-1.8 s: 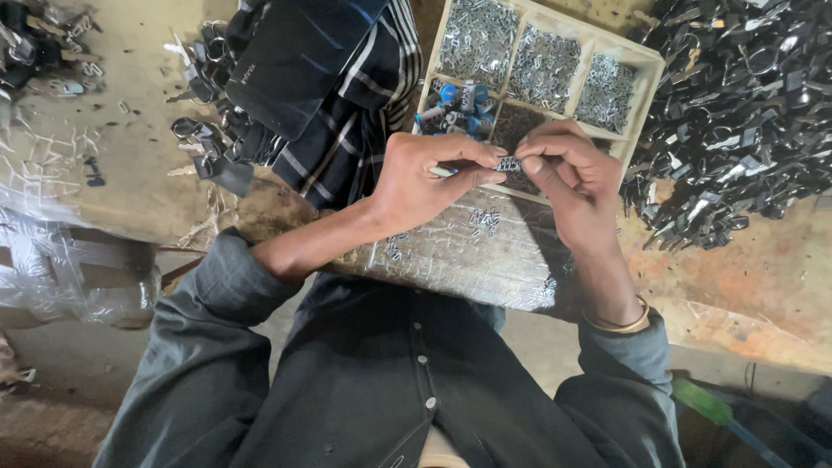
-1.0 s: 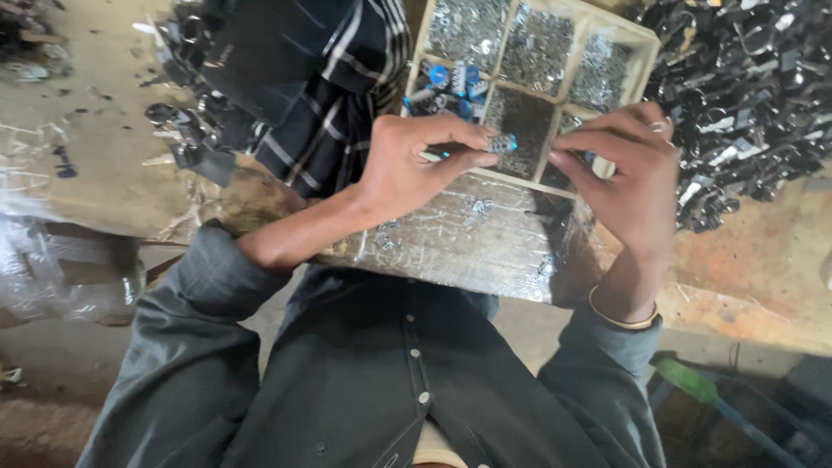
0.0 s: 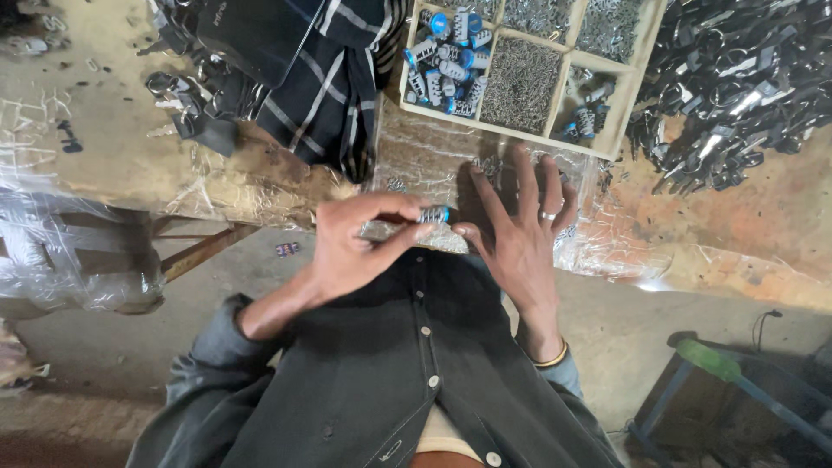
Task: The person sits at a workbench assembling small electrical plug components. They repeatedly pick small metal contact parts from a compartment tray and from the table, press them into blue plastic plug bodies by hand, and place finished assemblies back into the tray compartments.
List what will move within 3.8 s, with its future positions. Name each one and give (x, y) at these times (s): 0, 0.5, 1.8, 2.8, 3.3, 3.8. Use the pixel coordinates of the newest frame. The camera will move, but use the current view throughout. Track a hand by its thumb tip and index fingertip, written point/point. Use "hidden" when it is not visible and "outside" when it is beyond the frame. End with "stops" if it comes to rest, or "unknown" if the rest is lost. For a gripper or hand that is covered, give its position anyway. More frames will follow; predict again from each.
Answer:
blue-capped slotted metal cylinder: (434, 214) (431, 256) (439, 247) stops
left hand: (423, 226)/(414, 209) (424, 268)/(423, 245) (430, 260)/(427, 245) (426, 262)/(428, 248) (430, 259)/(425, 242) (432, 260)/(426, 242)
right hand: (454, 225)/(478, 175) (456, 228)/(474, 178) (475, 260)/(478, 244) (444, 262)/(451, 253) (470, 260)/(468, 252) (464, 253)/(468, 248)

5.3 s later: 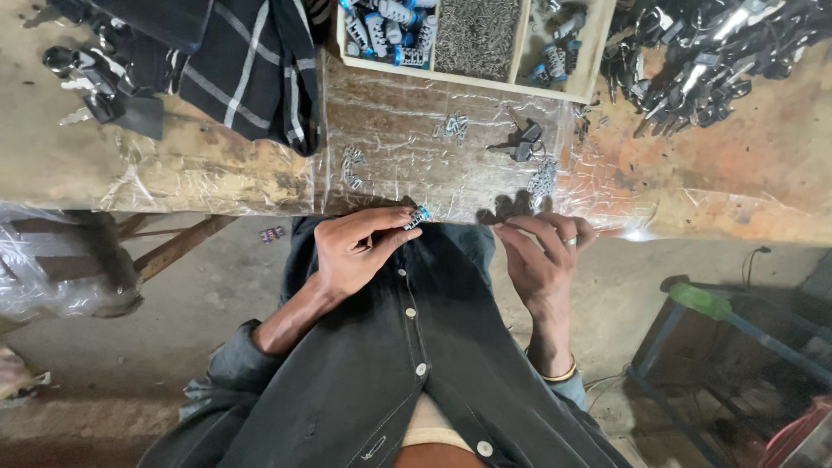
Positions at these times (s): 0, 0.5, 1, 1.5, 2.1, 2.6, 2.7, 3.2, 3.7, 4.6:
blue-capped slotted metal cylinder: (416, 217) (411, 219) (415, 220) (407, 217) (399, 219) (337, 209) (354, 210) (383, 213) (365, 211) (374, 212)
left hand: (412, 232)/(403, 215) (407, 235)/(400, 218) (406, 233)/(400, 218) (398, 233)/(393, 216) (388, 236)/(385, 223) (333, 224)/(321, 211) (349, 224)/(340, 211) (366, 230)/(370, 218) (361, 226)/(350, 210) (369, 227)/(358, 210)
right hand: (499, 229)/(500, 226) (429, 230)/(439, 224) (454, 225)/(457, 205) (445, 243)/(451, 237) (406, 234)/(423, 212) (372, 238)/(358, 231) (379, 237)/(379, 232) (385, 235)/(392, 208) (376, 278)/(374, 264) (391, 270)/(381, 261)

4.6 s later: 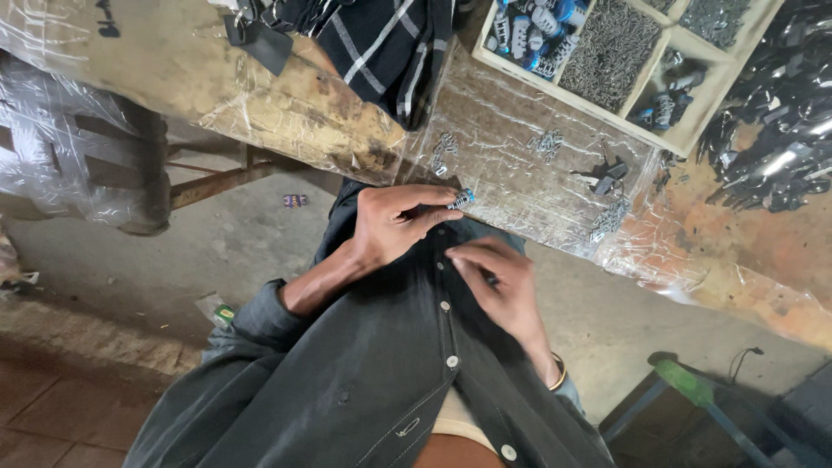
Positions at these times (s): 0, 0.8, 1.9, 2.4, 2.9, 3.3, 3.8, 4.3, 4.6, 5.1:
blue-capped slotted metal cylinder: (462, 200) (460, 202) (460, 201) (466, 205) (468, 205) (473, 206) (495, 228) (512, 218) (514, 225) (502, 239)
black-headed keys on a ring: (607, 175) (607, 175) (607, 175) (607, 175) (607, 175) (607, 175) (607, 175) (613, 197) (576, 256) (512, 237)
left hand: (451, 214)/(447, 194) (447, 216)/(447, 202) (449, 218)/(447, 197) (458, 220)/(454, 199) (460, 219)/(457, 200) (463, 223)/(458, 203) (478, 245)/(482, 229) (509, 230)/(518, 212) (502, 229)/(510, 216) (498, 244)/(466, 233)
right hand: (459, 261)/(453, 249) (470, 214)/(475, 204) (495, 218)/(523, 187) (508, 230)/(513, 228) (508, 234)/(515, 232) (483, 222)/(499, 217) (486, 239)/(502, 216) (621, 201)/(640, 191) (592, 260)/(614, 249) (517, 257)/(540, 257)

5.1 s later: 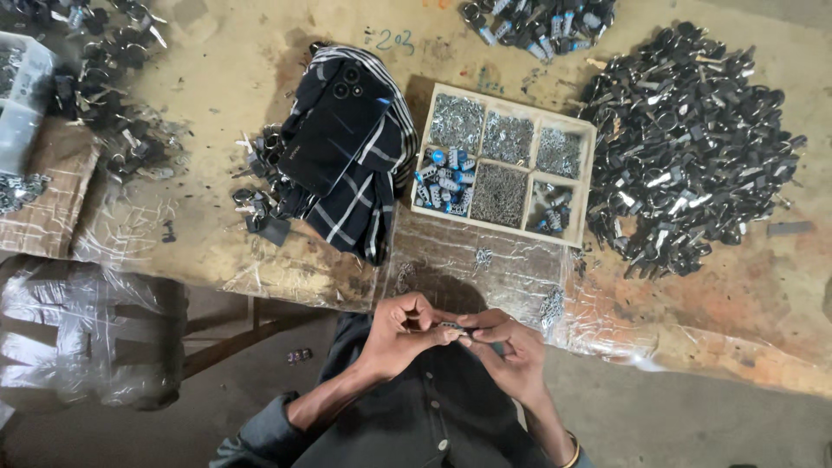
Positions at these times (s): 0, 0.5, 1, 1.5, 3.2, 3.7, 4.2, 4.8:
blue-capped slotted metal cylinder: (450, 328) (434, 325) (452, 386) hidden hidden hidden hidden hidden
black-headed keys on a ring: hidden hidden hidden hidden (574, 265) (558, 257) (541, 248) (530, 246)
left hand: (448, 332)/(422, 328) (435, 330)/(395, 324) (430, 381)/(408, 362) (430, 392)/(426, 371) unknown
right hand: (466, 341)/(481, 336) (471, 343)/(474, 332) (472, 362)/(465, 355) (599, 241)/(621, 214) (570, 273)/(583, 272) (546, 270)/(556, 255) (536, 271)/(542, 253) (450, 324)/(470, 275)

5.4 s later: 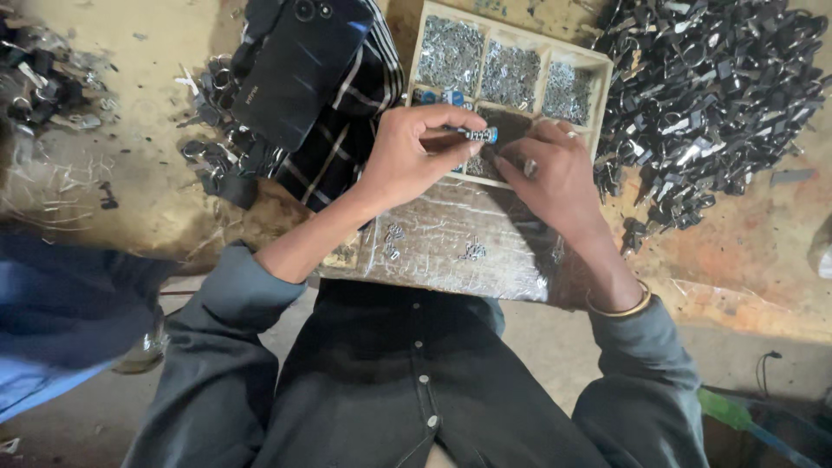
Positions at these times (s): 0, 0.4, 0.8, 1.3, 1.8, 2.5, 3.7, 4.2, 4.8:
right hand: (502, 163)/(505, 151) (515, 134)/(520, 123) (497, 143)/(493, 130) (498, 147)/(502, 129) (506, 132)/(512, 123) (489, 143)/(492, 129) (495, 146)/(493, 135) (505, 143)/(500, 129) (506, 132)/(511, 129)

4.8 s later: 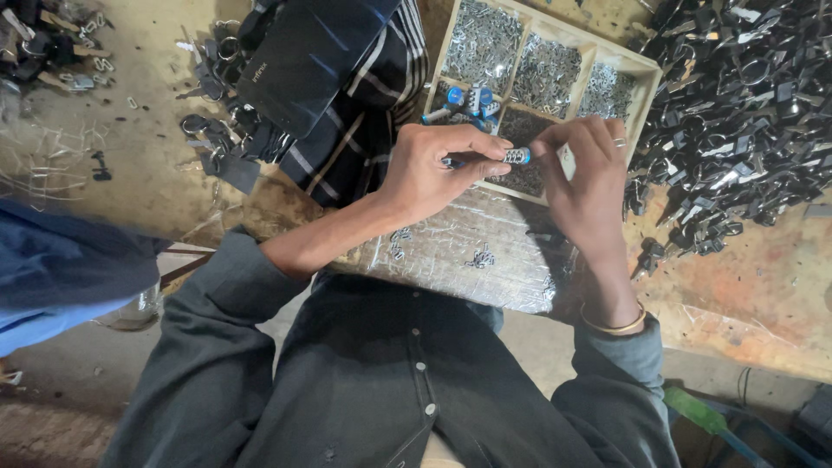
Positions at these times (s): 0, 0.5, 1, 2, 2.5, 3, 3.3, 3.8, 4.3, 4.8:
blue-capped slotted metal cylinder: (516, 156) (512, 159) (506, 160) (514, 155) (508, 157) (511, 143) (487, 158) (408, 275) (440, 293) (446, 293)
left hand: (502, 168)/(503, 153) (502, 170)/(502, 155) (501, 170)/(500, 155) (502, 167)/(501, 152) (501, 167)/(500, 153) (500, 153)/(496, 142) (476, 168)/(470, 154) (401, 281)/(397, 262) (432, 303)/(430, 287) (437, 304)/(435, 288)
right hand: (536, 147)/(543, 145) (523, 155)/(522, 148) (517, 156)/(517, 147) (539, 144)/(548, 148) (522, 156)/(522, 140) (573, 241)/(574, 224) (538, 262)/(543, 245) (462, 308)/(484, 286) (464, 316)/(490, 280) (483, 318)/(495, 301)

